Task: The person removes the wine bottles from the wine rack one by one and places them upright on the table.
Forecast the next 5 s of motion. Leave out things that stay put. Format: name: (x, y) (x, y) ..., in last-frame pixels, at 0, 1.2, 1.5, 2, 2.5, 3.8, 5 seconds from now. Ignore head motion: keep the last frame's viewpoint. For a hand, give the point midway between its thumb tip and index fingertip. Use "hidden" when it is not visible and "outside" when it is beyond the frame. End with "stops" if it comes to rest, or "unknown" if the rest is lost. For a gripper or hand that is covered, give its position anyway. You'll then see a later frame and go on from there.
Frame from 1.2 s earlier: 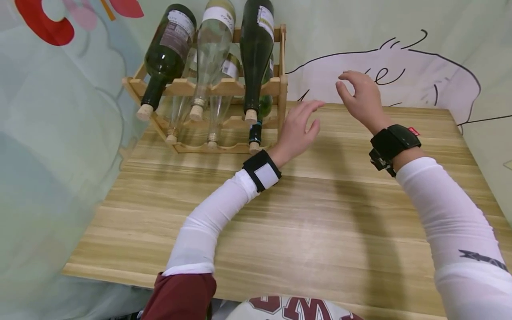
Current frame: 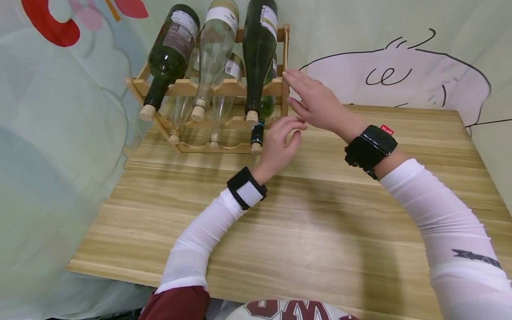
tall tapered dark green wine bottle: (259, 46) (259, 46) (260, 47) (260, 49) (259, 56) (257, 68) (254, 89)
left hand: (292, 129) (248, 98) (250, 90) (255, 91) (252, 97) (248, 122) (248, 154)

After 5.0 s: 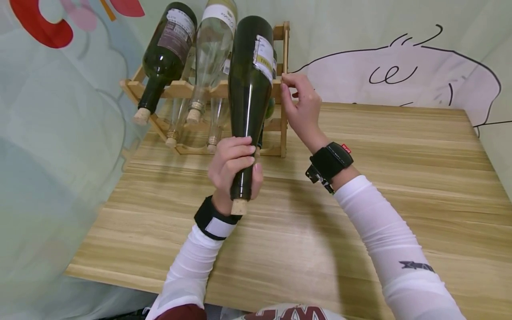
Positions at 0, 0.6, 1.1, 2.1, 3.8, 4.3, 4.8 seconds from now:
tall tapered dark green wine bottle: (250, 92) (249, 96) (248, 103) (245, 114) hidden (229, 168) (241, 173)
left hand: (244, 160) (241, 168) (240, 176) (233, 191) unknown
right hand: (272, 82) (272, 82) (273, 82) (272, 81) (256, 101) (228, 145) (241, 151)

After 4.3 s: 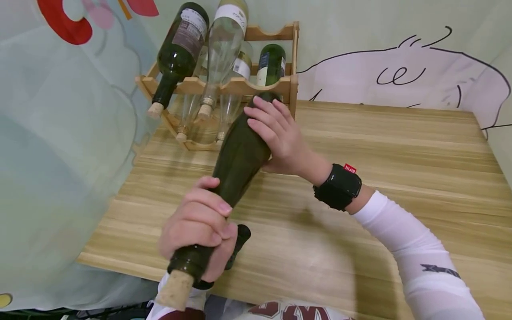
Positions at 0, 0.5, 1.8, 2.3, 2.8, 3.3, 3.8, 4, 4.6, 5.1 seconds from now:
tall tapered dark green wine bottle: (239, 160) (251, 164) (269, 175) (274, 174) (282, 160) (299, 141) (309, 130) (311, 125) (311, 118) (312, 115)
left hand: (220, 235) (223, 234) (260, 185) (264, 178) (274, 151) (299, 116) (312, 95) (315, 89) (314, 80) (315, 75)
right hand: (238, 139) (250, 145) (273, 169) (273, 171) (277, 161) (286, 150) (292, 144) (294, 141) (295, 138) (295, 135)

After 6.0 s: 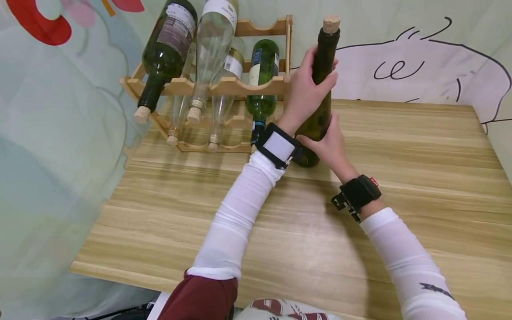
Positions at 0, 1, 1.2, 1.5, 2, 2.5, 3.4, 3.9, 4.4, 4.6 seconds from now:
tall tapered dark green wine bottle: (318, 101) (325, 93) stops
left hand: (321, 63) (328, 54) (328, 53) (329, 53) (329, 53) (321, 56) (289, 91) (262, 106) (243, 120) (244, 126)
right hand: (300, 124) (307, 114) stops

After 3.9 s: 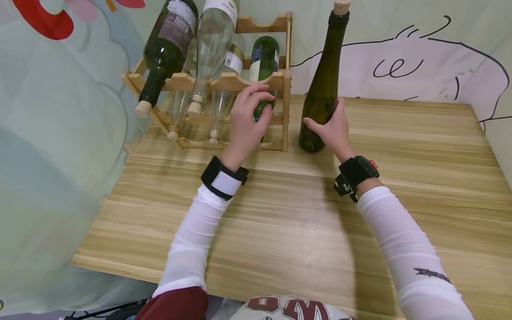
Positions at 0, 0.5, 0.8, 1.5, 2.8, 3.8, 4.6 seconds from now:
green wine bottle with blue and cream label: (263, 78) (263, 78) (263, 78) (263, 78) (263, 78) (252, 87) (255, 87)
left hand: (261, 102) (243, 116) (244, 123) (255, 128) stops
right hand: (307, 107) (307, 107) (307, 108) (307, 108) (294, 87) (255, 79) (257, 77)

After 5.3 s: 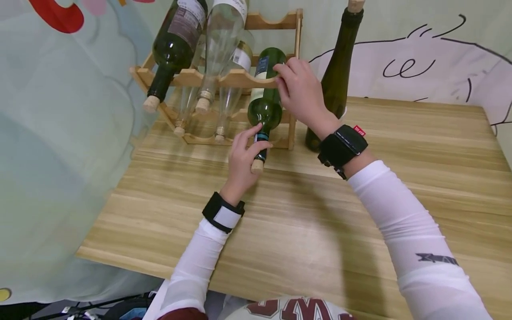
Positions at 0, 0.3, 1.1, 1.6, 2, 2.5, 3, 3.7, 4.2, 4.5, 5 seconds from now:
green wine bottle with blue and cream label: (266, 100) (265, 103) (265, 117) (265, 122) (264, 129) (264, 135) (264, 138) (267, 148) (269, 155) (269, 155) (260, 156)
left hand: (260, 146) (261, 151) (264, 176) (265, 177) (263, 183) (268, 192) (268, 193) (275, 215) (278, 224) (277, 226) (266, 228)
right hand: (265, 75) (265, 75) (266, 75) (266, 75) (266, 75) (265, 75) (266, 75) (266, 75) (265, 75) (266, 75) (270, 128)

